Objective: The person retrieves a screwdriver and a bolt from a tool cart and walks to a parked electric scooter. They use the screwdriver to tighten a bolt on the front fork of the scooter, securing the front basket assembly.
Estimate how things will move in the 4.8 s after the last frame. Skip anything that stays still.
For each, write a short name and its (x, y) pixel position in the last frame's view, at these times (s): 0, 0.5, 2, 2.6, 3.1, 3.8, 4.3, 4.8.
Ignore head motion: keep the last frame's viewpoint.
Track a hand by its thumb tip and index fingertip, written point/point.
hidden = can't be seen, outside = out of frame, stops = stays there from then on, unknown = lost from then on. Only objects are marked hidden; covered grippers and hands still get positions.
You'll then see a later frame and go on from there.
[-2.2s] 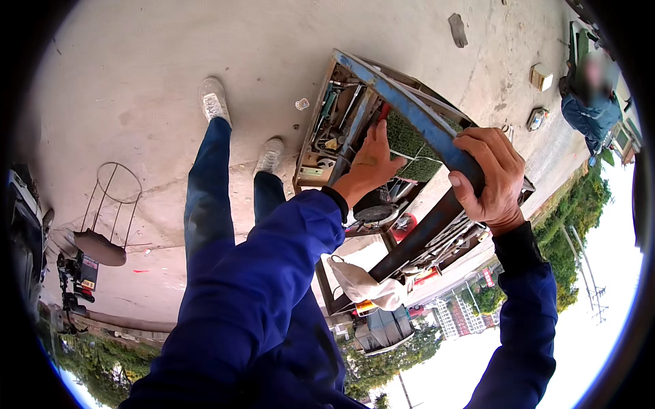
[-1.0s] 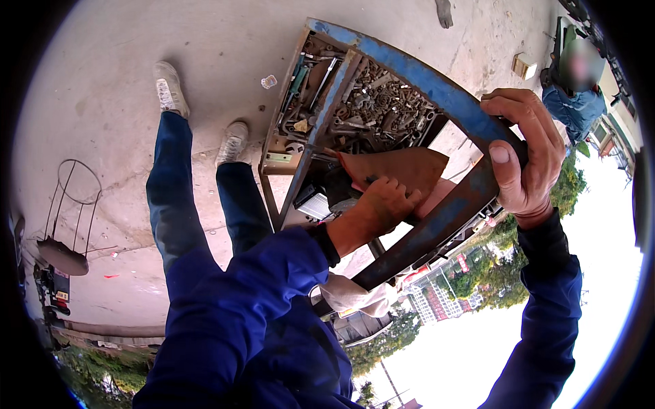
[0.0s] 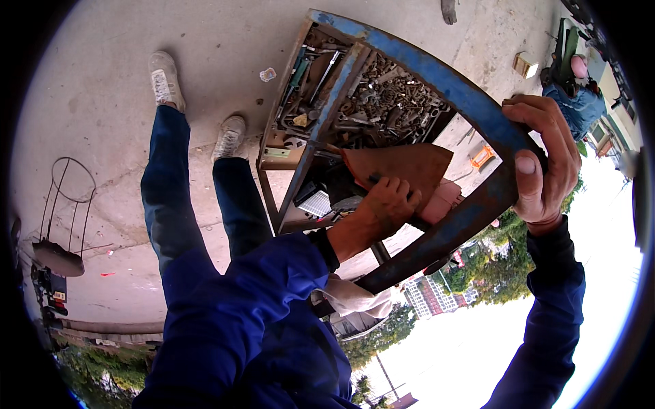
green artificial turf pad tied with string: (405, 173) (404, 171) (414, 149) (407, 112) stops
dark round metal motor part: hidden hidden hidden hidden (355, 189) (374, 205) (353, 210) (325, 214)
left hand: (404, 207)/(414, 191) (404, 205)/(414, 184) (405, 182)/(405, 151) (365, 191)/(375, 159) (320, 214)/(319, 185) (358, 213)/(370, 184) (337, 225)/(339, 202) (314, 225)/(308, 201)
right hand: (516, 153)/(516, 111) (515, 150)/(517, 112) (520, 154)/(520, 114) (523, 153)/(518, 113) (526, 143)/(524, 113) (535, 145)/(524, 102) (531, 147)/(524, 106) (540, 147)/(529, 105)

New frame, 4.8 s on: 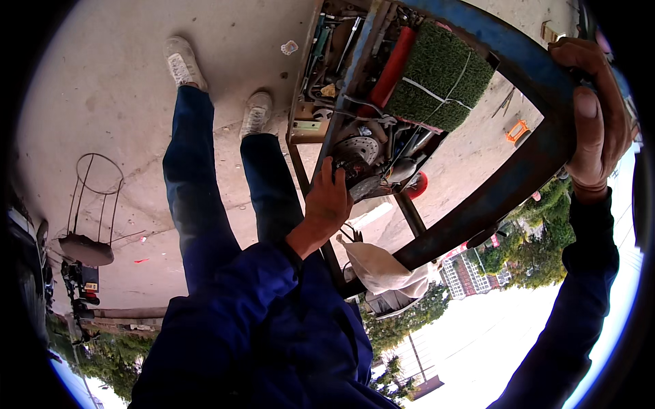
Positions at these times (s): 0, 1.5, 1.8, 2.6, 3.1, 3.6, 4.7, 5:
green artificial turf pad tied with string: (438, 80) (438, 80) (438, 80) (438, 80) (438, 80) (443, 98) (436, 102) (431, 94)
right hand: (586, 97)/(566, 52) (502, 23)/(498, 33) outside (530, 229)/(529, 228) (492, 197)/(489, 202) (496, 195)/(490, 203) stops

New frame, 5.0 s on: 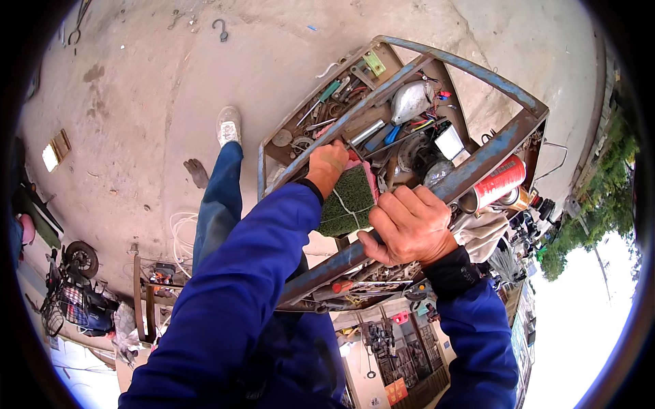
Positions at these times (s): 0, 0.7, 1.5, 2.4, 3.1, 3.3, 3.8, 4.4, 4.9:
green artificial turf pad tied with string: (348, 200) (341, 200) (344, 200) (333, 237) hidden hidden hidden hidden hidden
white cloth rag: (481, 234) (481, 234) (481, 234) (481, 234) (481, 234) (481, 234) (481, 234) (467, 242) (469, 235)
left hand: (337, 155)/(333, 150) (329, 159)/(327, 152) (345, 155)/(341, 148) (281, 185)/(280, 181) (181, 294)/(183, 294) (188, 300)/(187, 298) (184, 298)/(180, 295) (200, 316)/(197, 312) (186, 324)/(186, 320)
right hand: (368, 229)/(387, 221) (368, 230)/(383, 217) (368, 230)/(387, 224) (360, 211)/(380, 199) (339, 297)/(340, 294) (358, 284)/(360, 279) (385, 268)/(390, 262) (427, 212)/(430, 205) (437, 188)/(443, 183)

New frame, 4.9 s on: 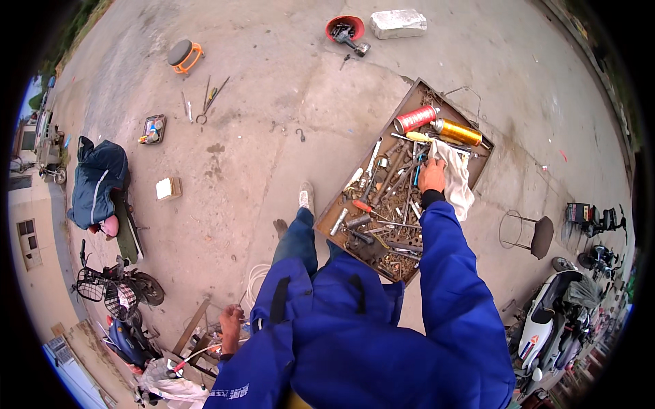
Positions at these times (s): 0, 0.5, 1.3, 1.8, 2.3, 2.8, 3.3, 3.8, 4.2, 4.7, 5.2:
thin metal hex key: hidden (234, 283) (269, 243) (269, 251) (202, 225) (135, 231) (115, 242) (122, 290) (124, 329) (124, 348) (131, 338)
blue socket driver: (418, 174) (421, 159) (287, 267) (260, 278) (178, 272) (121, 261) (101, 262) (110, 305) (107, 341) (106, 348) (92, 322)
left hand: (237, 307)/(238, 307) (234, 293)/(233, 291) (274, 252)/(270, 244) (265, 262)/(263, 255) (201, 241)/(213, 238) (137, 243)/(144, 242) (119, 249)/(122, 246) (124, 294)/(125, 291) (125, 329)/(126, 329) (124, 349)/(124, 347) (121, 336)/(122, 337)
right hand: (423, 165)/(427, 163) (420, 166)/(426, 164) (331, 237)/(332, 228) (303, 244)/(299, 244) (229, 240)/(232, 242) (155, 242)/(153, 238) (121, 245)/(127, 244) (124, 289)/(129, 287) (119, 329)/(121, 326) (120, 342)/(118, 340) (104, 319)/(104, 316)

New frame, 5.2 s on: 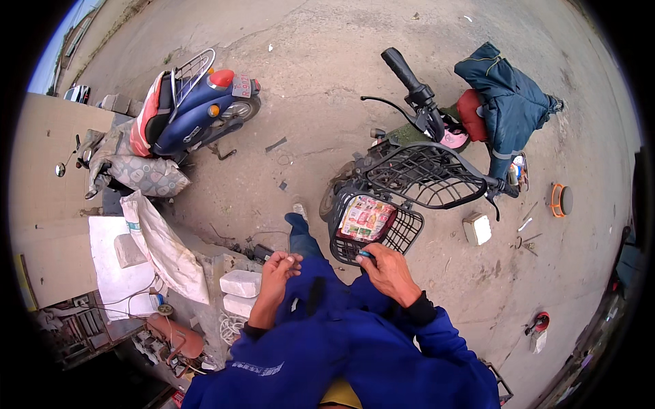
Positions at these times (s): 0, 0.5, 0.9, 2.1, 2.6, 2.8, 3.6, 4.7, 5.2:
thin metal hex key: (296, 273) (273, 216) (276, 189) hidden hidden hidden hidden (354, 164) (367, 176)
blue socket driver: (364, 255) (351, 274) (329, 245) (340, 268) (336, 261) (337, 262) (337, 261) (343, 266) (321, 261)
black electric scooter with front baskets: (399, 164) (399, 164) (399, 164) (389, 175) (393, 173) (396, 172) (393, 171) (384, 174) (386, 175)
left hand: (290, 258)/(291, 260) (270, 220)/(268, 220) (263, 191)/(261, 190) (414, 27)/(435, 39) (441, 6)/(458, 17) outside/(460, 9) (420, 16)/(437, 27) (355, 160)/(357, 159) (365, 171)/(368, 171)
right hand: (361, 258)/(366, 254) (348, 268)/(352, 267) (328, 243)/(339, 243) (345, 261)/(345, 265) (342, 253)/(341, 259) (343, 252)/(344, 258) (343, 252)/(345, 259) (348, 259)/(358, 267) (329, 257)/(337, 267)

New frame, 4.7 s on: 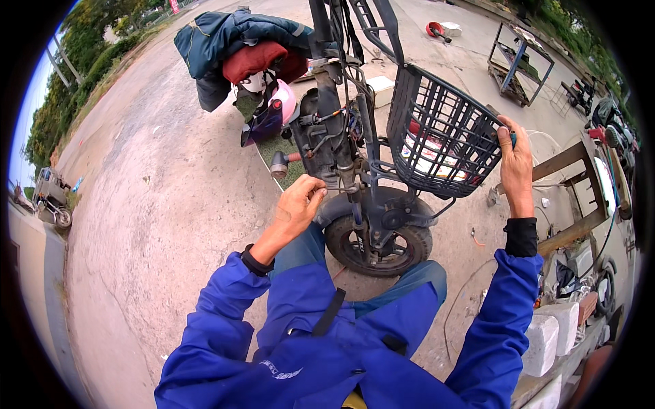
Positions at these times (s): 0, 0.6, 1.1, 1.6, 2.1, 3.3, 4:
thin metal hex key: (333, 189) (350, 170) (354, 167) hidden hidden (348, 217) (349, 200)
blue socket driver: (513, 138) (520, 185) (467, 210) (433, 224) (406, 245) (349, 229) (351, 218)
left hand: (325, 189)/(323, 185) (342, 173)/(341, 169) (347, 169)/(347, 163) (354, 165)/(359, 161) (347, 162)/(359, 158) (340, 217)/(345, 211) (351, 230)/(353, 214)
right hand: (503, 127)/(502, 119) (511, 168)/(516, 154) (408, 241)/(401, 239) (434, 229)/(432, 224) (408, 252)/(409, 248) (341, 236)/(343, 221) (339, 223)/(344, 208)

